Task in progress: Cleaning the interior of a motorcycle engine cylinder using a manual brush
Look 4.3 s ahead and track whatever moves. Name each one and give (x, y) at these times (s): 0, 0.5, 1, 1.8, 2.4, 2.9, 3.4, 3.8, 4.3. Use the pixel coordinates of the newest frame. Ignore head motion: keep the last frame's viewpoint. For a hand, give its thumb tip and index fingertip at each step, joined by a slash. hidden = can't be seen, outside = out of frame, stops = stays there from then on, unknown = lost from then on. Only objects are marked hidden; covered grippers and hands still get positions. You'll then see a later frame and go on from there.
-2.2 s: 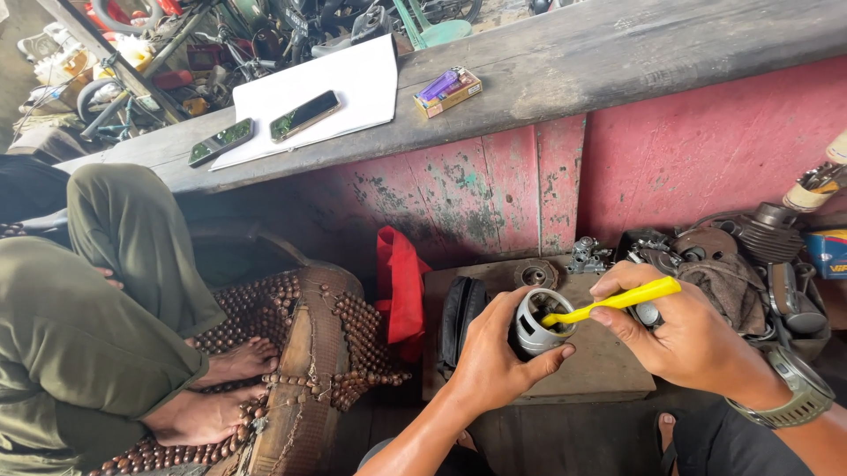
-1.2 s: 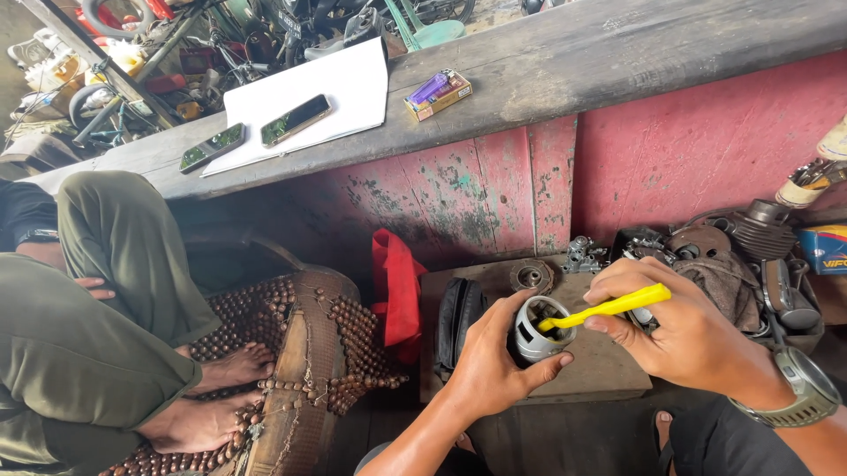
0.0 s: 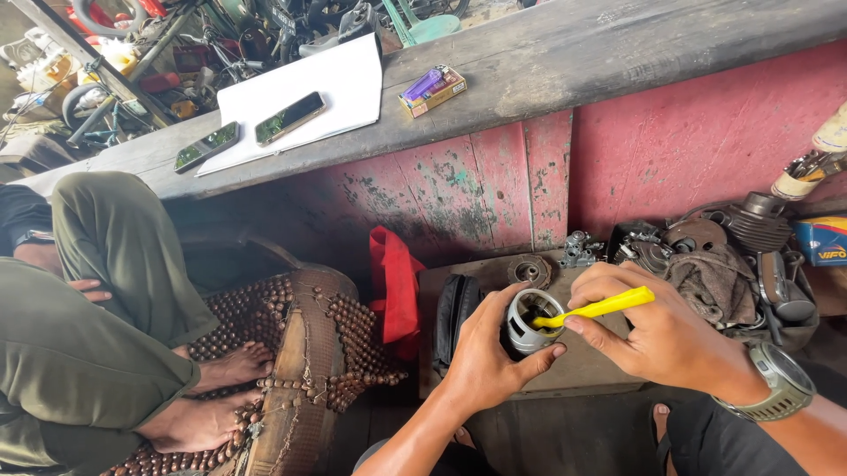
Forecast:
right hand: (570, 323)/(571, 310) (588, 315)/(585, 301) (576, 318)/(584, 304) (572, 326)/(577, 301) (580, 318)/(582, 287) (581, 315)/(581, 285) (583, 317)/(586, 294) (577, 321)/(591, 306) (575, 318)/(585, 306)

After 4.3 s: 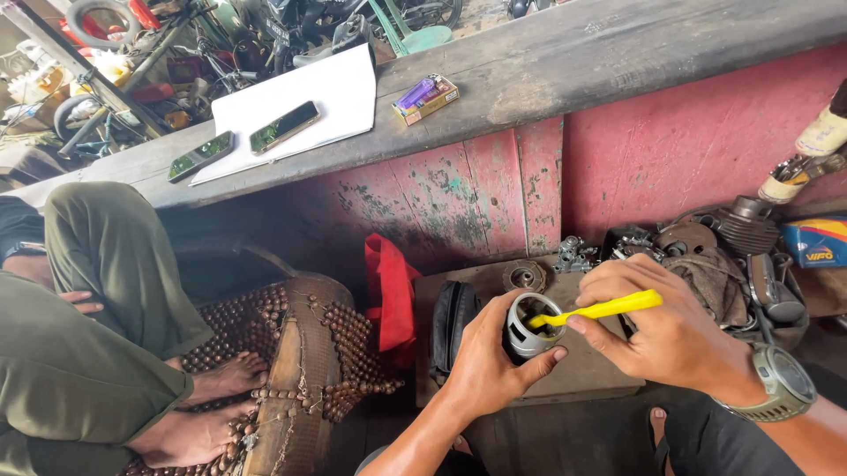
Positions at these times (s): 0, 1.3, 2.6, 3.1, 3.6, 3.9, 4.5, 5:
yellow toothbrush: (596, 311) (594, 324) (607, 319) (606, 317) (599, 322) (593, 327) (595, 329) (617, 313)
right hand: (571, 322)/(581, 310) (568, 332)/(573, 309) (579, 328)/(583, 308) (578, 326)/(579, 296) (572, 331)/(572, 298) (566, 338)/(567, 301) (568, 338)/(566, 303) (590, 316)/(595, 287)

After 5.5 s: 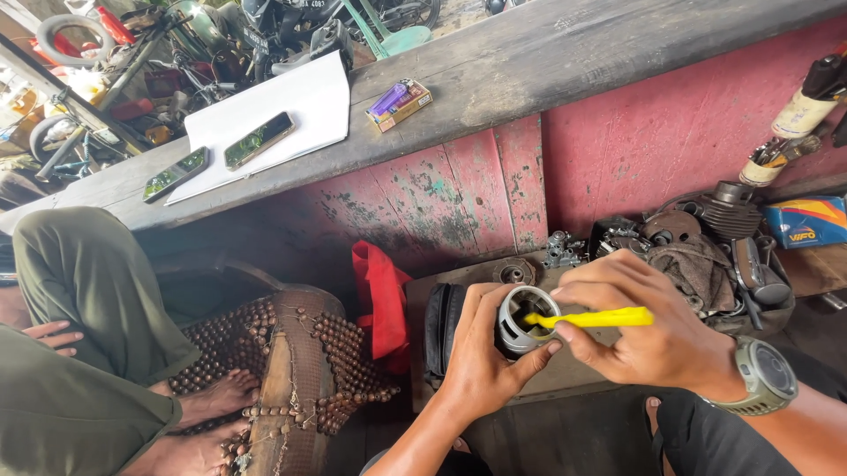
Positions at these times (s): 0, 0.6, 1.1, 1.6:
yellow toothbrush: (589, 319) (593, 314) (591, 316) (618, 301)
left hand: (558, 346)/(525, 292) (549, 351)/(511, 280) (557, 354)/(519, 282) (566, 342)/(530, 276)
right hand: (561, 328)/(559, 293) (565, 324)/(562, 290) (561, 327)/(562, 296) (592, 305)/(614, 294)

